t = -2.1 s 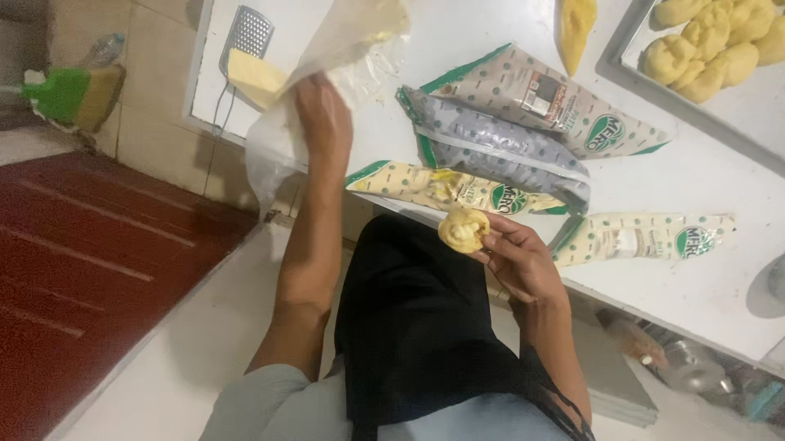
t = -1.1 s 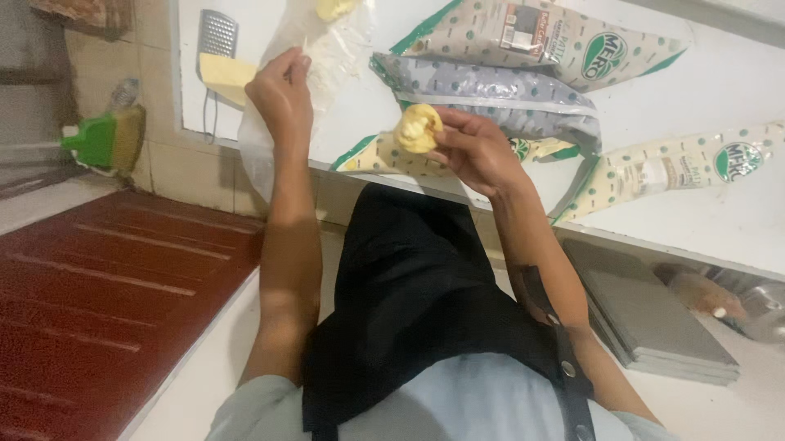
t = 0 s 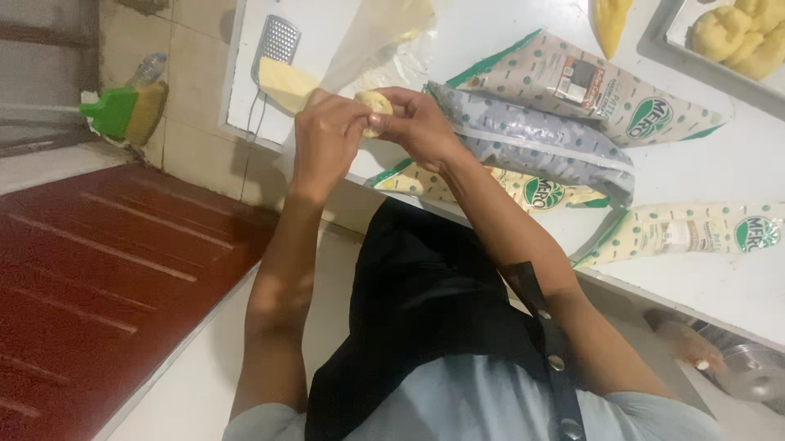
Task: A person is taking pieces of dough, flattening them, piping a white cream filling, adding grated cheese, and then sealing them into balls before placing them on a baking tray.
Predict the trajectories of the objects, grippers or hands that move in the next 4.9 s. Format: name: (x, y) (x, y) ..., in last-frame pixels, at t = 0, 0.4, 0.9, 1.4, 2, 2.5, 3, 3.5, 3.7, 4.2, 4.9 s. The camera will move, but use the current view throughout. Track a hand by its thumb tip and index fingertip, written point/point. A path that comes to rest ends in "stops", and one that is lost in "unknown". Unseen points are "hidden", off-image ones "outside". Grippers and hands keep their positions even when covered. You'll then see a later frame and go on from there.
filled yellow dough piece: (373, 109) (362, 117) (369, 116) (381, 130) (406, 140) (504, 159) (678, 275) outside outside outside outside
left hand: (367, 118)/(371, 114) (348, 111)/(355, 100) (365, 138)/(355, 102) (377, 148)/(367, 136) (404, 152)/(399, 145) (503, 158)/(497, 149) (669, 290)/(672, 277) outside outside outside outside
right hand: (366, 119)/(365, 95) (359, 121)/(354, 97) (377, 121)/(360, 102) (388, 152)/(371, 114) (421, 149)/(406, 106) (507, 163)/(546, 121) (641, 267)/outside outside outside outside outside

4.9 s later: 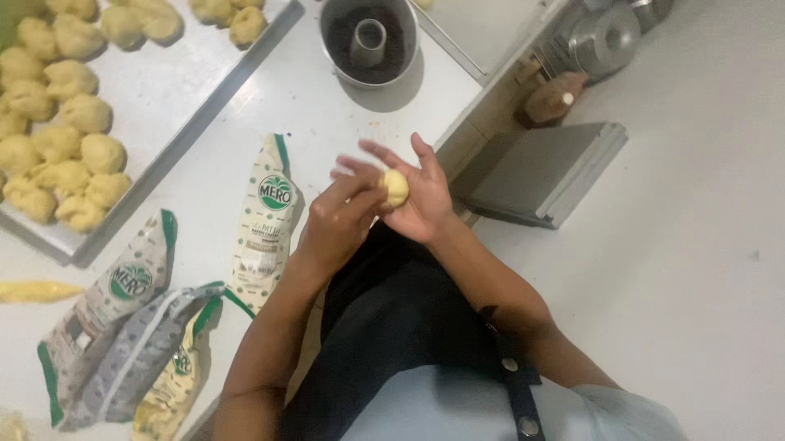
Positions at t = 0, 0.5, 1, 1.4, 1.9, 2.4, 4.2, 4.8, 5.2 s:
filled yellow dough piece: (392, 187) (433, 115) (472, 60) (422, 40) (343, 14) (324, 27) outside hidden hidden
left hand: (386, 194)/(382, 195) (428, 117)/(428, 127) (470, 69)/(472, 78) (428, 128)/(428, 123) (404, 194)/(400, 190) (397, 201)/(392, 198) (241, 334)/(253, 339) outside outside
right hand: (419, 132)/(358, 140) (436, 90)/(387, 103) (462, 42)/(414, 65) (418, 53)/(396, 36) (346, 46)/outside (326, 40)/(302, 1) outside outside outside

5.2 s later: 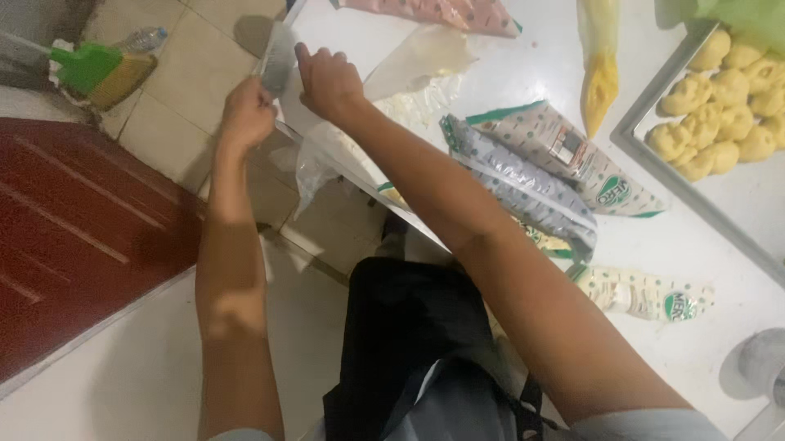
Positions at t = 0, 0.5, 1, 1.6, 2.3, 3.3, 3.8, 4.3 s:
small metal grater: (277, 61) (412, 38) (295, 30) (287, 41) (353, 114) (365, 117) (356, 108) (365, 119)
block of cheese: (361, 98) (429, 139) (408, 162) (392, 165) (371, 141) (381, 124) (353, 141) (371, 141)
clear plastic sheet: (399, 98) (399, 98) (346, 120) (356, 84) stops
left hand: (266, 106)/(263, 105) (384, 81)/(373, 63) (311, 63)/(302, 60) (280, 96)/(286, 116) (319, 151)/(324, 152) (322, 151)/(329, 154) (322, 145)/(324, 151) (329, 154)/(331, 162)
right hand: (304, 94)/(307, 52) (426, 122)/(408, 98) (406, 143)/(409, 120) (405, 150)/(398, 136) (386, 131)/(391, 126) (386, 109)/(393, 103) (360, 120)/(368, 115) (378, 119)/(386, 117)

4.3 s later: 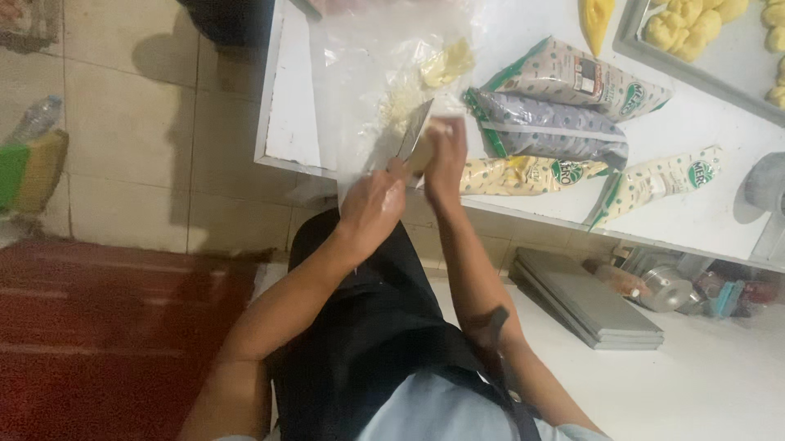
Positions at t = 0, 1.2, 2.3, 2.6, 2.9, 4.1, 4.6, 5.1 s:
small metal grater: (415, 130) (435, 134) (425, 129) (425, 131) (425, 131) (353, 148) (369, 94) (364, 95)
block of cheese: (424, 147) (449, 126) (442, 130) (437, 147) (462, 132) (323, 56) (332, 63) (332, 63)
left hand: (390, 177)/(392, 184) (405, 187)/(408, 185) (408, 174)/(410, 182) (409, 174)/(409, 182) (409, 183)/(412, 181) (358, 143)/(351, 139) (349, 141)/(348, 131) (486, 180)/(482, 178)
right hand: (434, 126)/(433, 119) (456, 108)/(454, 101) (450, 108)/(449, 104) (441, 135)/(445, 122) (480, 111)/(484, 104) (325, 80)/(327, 16) (470, 116)/(482, 82) (776, 96)/outside

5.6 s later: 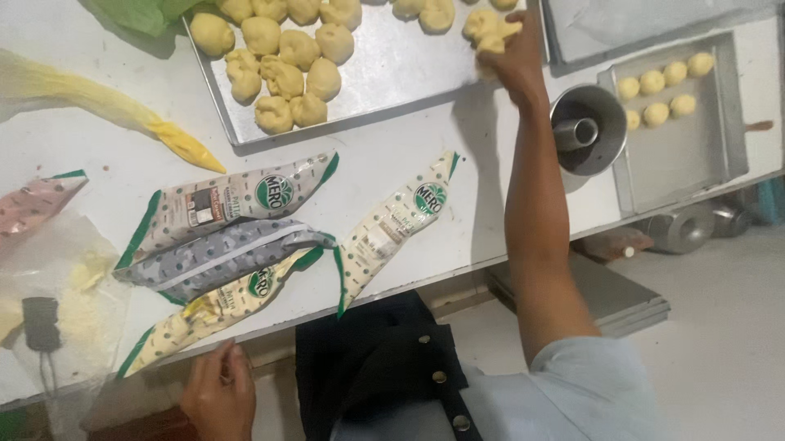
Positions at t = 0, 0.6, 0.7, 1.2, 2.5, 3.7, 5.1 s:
yellow dough piece: (493, 45) (447, 214) (480, 209) (468, 214) (369, 280) (467, 360) (507, 327)
left hand: (237, 348)/(232, 340) (358, 286)/(345, 256) (341, 295)/(331, 272) (416, 172)/(411, 156) (375, 298)/(360, 259) (470, 360)/(467, 344) (519, 353)/(500, 311)
right hand: (487, 62)/(507, 28) (455, 213)/(447, 197) (469, 214)/(471, 202) (449, 225)/(452, 214) (372, 279)/(370, 258) (468, 349)/(465, 334) (516, 307)/(506, 280)

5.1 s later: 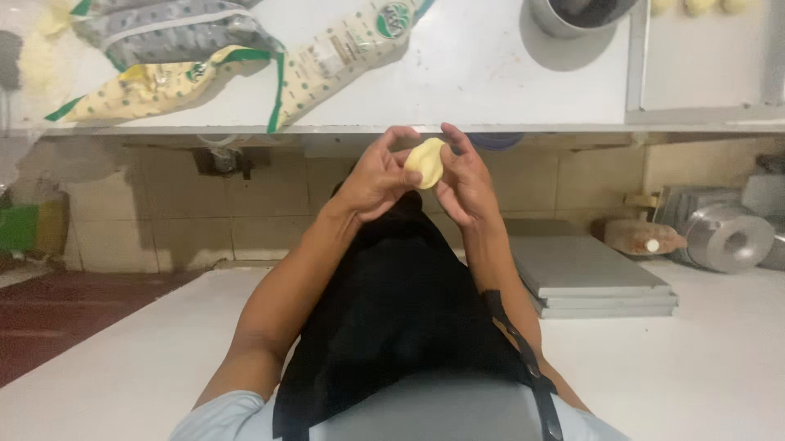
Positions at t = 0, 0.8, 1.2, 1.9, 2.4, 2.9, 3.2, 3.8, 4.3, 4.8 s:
yellow dough piece: (424, 163) (242, 130) (98, 93) (70, 86) (39, 69) (34, 69) (34, 67) (219, 64) (428, 91) (463, 84)
small metal grater: (4, 63) (4, 63) (4, 63) (4, 63) (4, 63) (4, 63) (1, 54) outside (6, 58) (6, 58)
white cream piping bag: (341, 56) (341, 56) (341, 56) (341, 56) (341, 56) (341, 56) (341, 56) (341, 56) (367, 49) (378, 46)
left hand: (423, 180)/(418, 136) (231, 125)/(232, 119) (69, 117)/(42, 86) (30, 95)/(8, 66) (47, 86)/(43, 86) outside (14, 78)/(9, 68) (8, 69)/(7, 58) (336, 110)/(323, 37) (339, 88)/(335, 57)
right hand: (445, 151)/(447, 129) (256, 129)/(263, 61) (138, 104)/(142, 97) (61, 72)/(74, 75) (27, 55)/(48, 59) (32, 64)/(39, 59) (31, 62)/(43, 58) (215, 66)/(229, 61) (442, 92)/(444, 78) (476, 87)/(472, 76)

